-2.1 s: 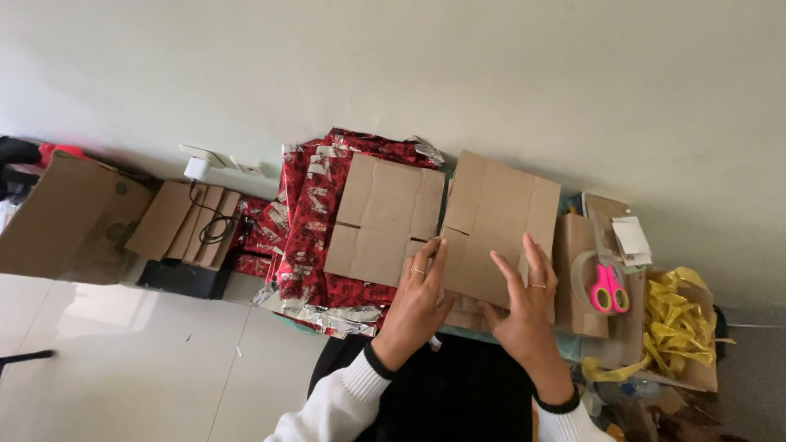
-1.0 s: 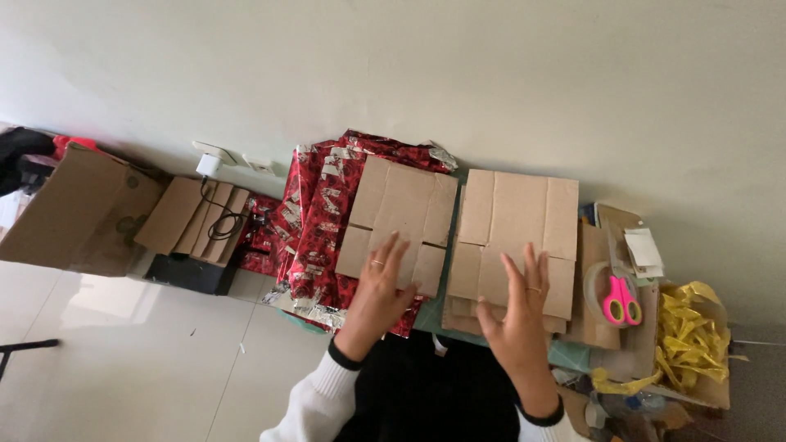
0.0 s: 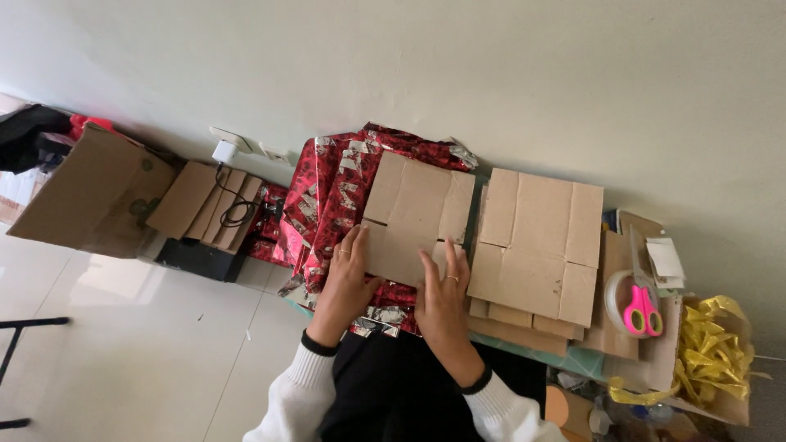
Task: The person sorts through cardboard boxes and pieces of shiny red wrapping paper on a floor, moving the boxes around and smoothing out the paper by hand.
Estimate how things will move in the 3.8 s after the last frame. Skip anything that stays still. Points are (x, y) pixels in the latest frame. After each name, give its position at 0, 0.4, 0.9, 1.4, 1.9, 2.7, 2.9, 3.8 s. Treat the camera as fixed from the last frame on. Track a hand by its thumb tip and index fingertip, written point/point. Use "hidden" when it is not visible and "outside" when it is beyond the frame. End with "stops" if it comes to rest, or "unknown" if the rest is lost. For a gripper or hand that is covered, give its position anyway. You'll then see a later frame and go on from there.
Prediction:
flattened cardboard box with slits: (416, 221) (420, 220) (457, 211) (519, 222) (542, 235) (528, 232) stops
left hand: (381, 285)/(366, 228) (389, 283)/(371, 226) (424, 282)/(406, 227) (470, 286)/(461, 231) (500, 302)/(488, 237) (496, 297)/(467, 230) (493, 300)/(467, 233) (497, 320)/(466, 240)
right hand: (425, 286)/(419, 253) (445, 277)/(428, 247) (488, 279)/(482, 260) (543, 296)/(541, 279) (564, 308)/(579, 286) (534, 296)/(568, 272) stops

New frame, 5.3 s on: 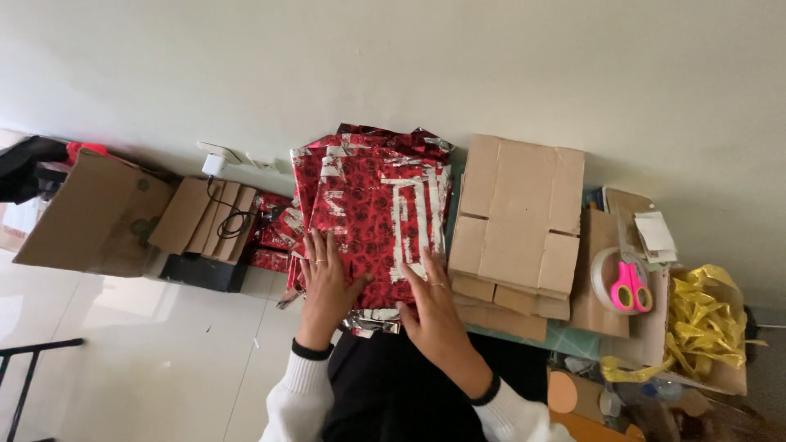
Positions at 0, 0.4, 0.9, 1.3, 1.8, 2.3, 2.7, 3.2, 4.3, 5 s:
red foil sheet with silver rectangle marks: (376, 223) (374, 219) (366, 216) (339, 213) (248, 218) (226, 237) (290, 213) (228, 234) (298, 197) (221, 195)
worn red foil sheet: hidden hidden hidden (386, 211) (386, 211) (378, 214) (369, 212) (343, 233) (322, 179) (265, 222)
left hand: (372, 274)/(327, 230) (382, 291)/(347, 234) (388, 306)/(380, 241) (327, 260)/(340, 249) (182, 270)/(181, 266) (205, 260)/(214, 252) (350, 286)/(335, 237) (276, 267)/(282, 271) (318, 281)/(316, 282) (238, 241)/(241, 243)
right hand: (398, 302)/(400, 263) (384, 298)/(397, 256) (378, 296)/(382, 253) (366, 291)/(374, 245) (365, 290)/(366, 254) (402, 272)/(390, 250) (378, 267)/(374, 254) (378, 298)/(402, 280) (317, 313)/(314, 242) (352, 257)/(342, 238)

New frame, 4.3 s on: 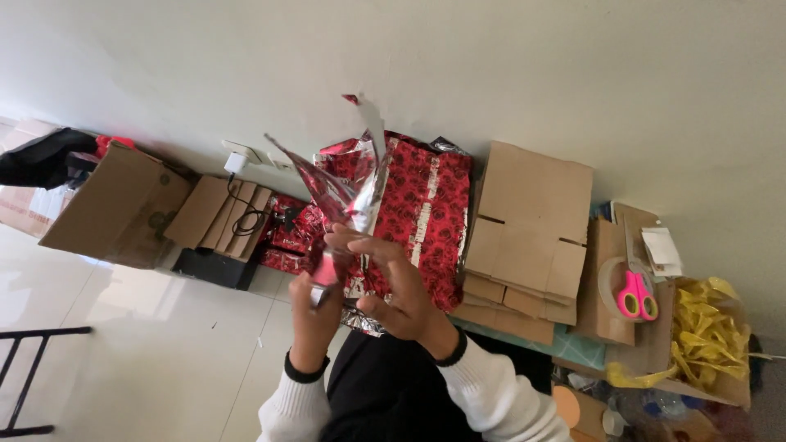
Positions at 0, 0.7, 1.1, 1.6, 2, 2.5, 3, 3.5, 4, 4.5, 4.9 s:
red foil sheet with silver rectangle marks: (332, 196) (260, 191) (299, 170) (382, 216) (385, 222) (367, 226) (348, 215) stops
worn red foil sheet: (365, 178) (309, 216) hidden hidden hidden hidden hidden hidden hidden hidden hidden
rose-patterned foil sheet with silver back: (419, 221) (410, 219) (480, 226) (589, 237) (617, 241) (606, 267) (499, 268) (485, 256) (510, 270) (494, 274) (496, 275)
left hand: (339, 282)/(337, 282) (268, 238)/(267, 241) (326, 243)/(327, 259) (378, 284)/(402, 252) (377, 279)/(396, 244) (429, 303)/(394, 221) (396, 234)/(398, 240) (397, 168)/(377, 194) (434, 231)/(416, 207) (432, 235)/(404, 199) (436, 245)/(420, 207)
right hand: (348, 305)/(347, 239) (372, 260)/(362, 241) (526, 203)/(509, 223) (549, 209)/(536, 227) (542, 243)/(536, 256) (551, 221)/(549, 234) (543, 236)/(547, 247) (562, 276)/(567, 308) (585, 272)/(586, 264) (574, 290)/(609, 260) (580, 242)/(571, 223)

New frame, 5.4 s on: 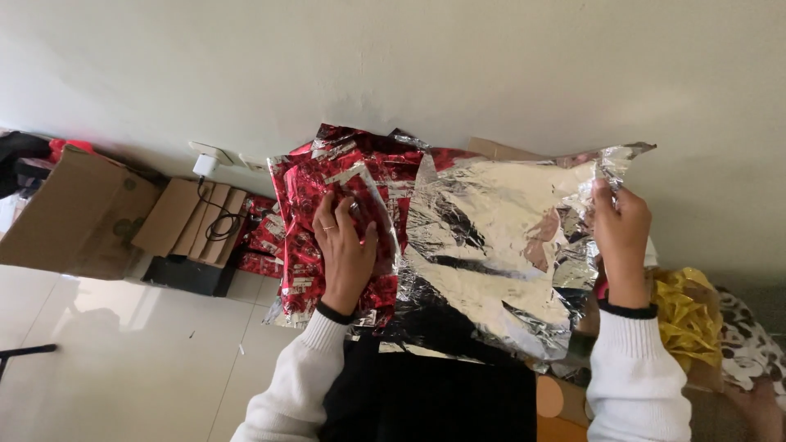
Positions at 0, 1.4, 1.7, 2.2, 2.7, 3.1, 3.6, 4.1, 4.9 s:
red foil sheet with silver rectangle marks: (336, 231) (358, 226) stops
rose-patterned foil sheet with silver back: (497, 255) (486, 249) (475, 262) (479, 254) (471, 253) (471, 252) (469, 256) (471, 261) (476, 255)
pink scissors: (614, 285) (614, 285) (614, 285) (614, 285) (614, 285) (644, 289) (679, 293) (712, 298) (684, 291)
roll of clear tape: (598, 278) (598, 278) (598, 278) (598, 278) (598, 278) (588, 273) (585, 272) (693, 297) (668, 312)
left hand: (371, 224)/(352, 199) (416, 258)/(402, 238) (412, 268)/(401, 246) (413, 296)/(396, 258) (395, 291)/(385, 268) (396, 296)/(380, 264) (395, 290)/(385, 278) (403, 287)/(379, 293) (406, 285)/(391, 287)
right hand: (598, 180)/(600, 217) (557, 215)/(597, 193) (466, 276)/(489, 226) (479, 268)/(503, 219) (563, 280)/(611, 245) (561, 281)/(606, 246) (558, 277)/(602, 246) (650, 284)/(716, 264) (635, 299)/(682, 283)

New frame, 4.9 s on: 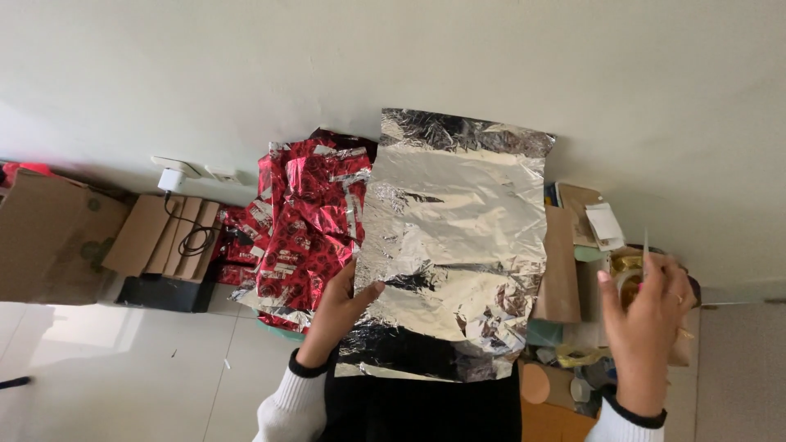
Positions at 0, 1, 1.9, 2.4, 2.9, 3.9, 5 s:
red foil sheet with silver rectangle marks: (312, 225) (312, 225) (312, 225) (312, 225) (312, 225) (312, 225) (335, 231)
rose-patterned foil sheet with silver back: (450, 246) (449, 238) (475, 226) (485, 217) (458, 225) (454, 229) (468, 222)
narrow brown cardboard box: (558, 265) (467, 258) (452, 269) (462, 271) (446, 280) (445, 285) (465, 274)
pink scissors: (646, 264) (644, 299) stops
left hand: (383, 282)/(369, 284) (399, 300)/(377, 259) (435, 290)/(454, 272) (445, 301)/(461, 253) (428, 291)/(454, 249) (451, 285)/(452, 243) (372, 258)/(371, 214)
right hand: (603, 276)/(647, 257) (449, 280)/(484, 234) (504, 266)/(535, 241) (481, 269)/(485, 261) (439, 293)/(436, 278) (468, 299)/(465, 275) (446, 278)/(447, 246)

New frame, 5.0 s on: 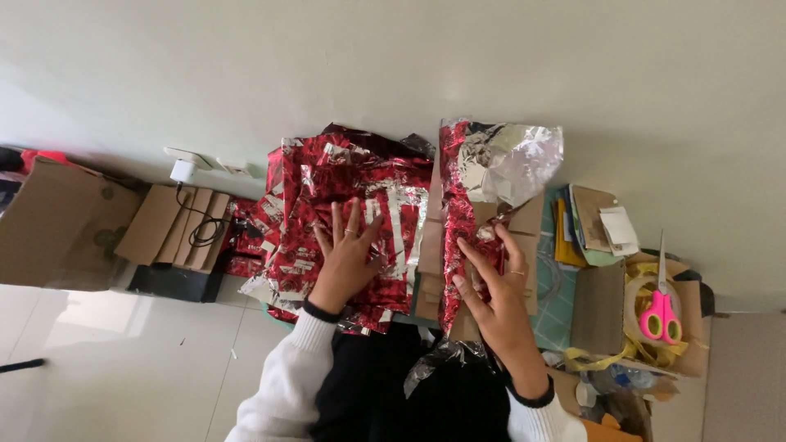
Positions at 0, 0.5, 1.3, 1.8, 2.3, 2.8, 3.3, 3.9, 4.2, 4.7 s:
flattened cardboard box with slits: (522, 227) (522, 227) (522, 227) (491, 222) (489, 221) (502, 213) (397, 203) (353, 205) stops
rose-patterned foil sheet with silver back: (481, 223) (554, 223) (591, 236) (580, 236) (580, 236) (580, 236) (580, 236) (580, 236) (580, 236) (572, 238)
narrow brown cardboard box: (476, 276) (548, 280) (584, 291) (580, 303) (580, 303) (580, 303) (580, 303) (580, 303) (580, 303) (574, 288)
left hand: (382, 257)/(382, 212) (516, 314)/(516, 255) (568, 324)/(579, 289) (450, 276)/(438, 229) (447, 288)/(437, 236) (447, 284)/(443, 236) (348, 297)/(323, 248) (322, 264)/(307, 220) (341, 261)/(330, 224) (563, 310)/(547, 289)
right hand: (458, 280)/(460, 247) (524, 296)/(538, 252) (570, 289)/(573, 260) (514, 302)/(535, 265) (494, 295)/(528, 260) (511, 296)/(550, 264) (418, 305)/(450, 265) (370, 283)/(386, 243) (383, 301)/(392, 261) (583, 311)/(588, 286)

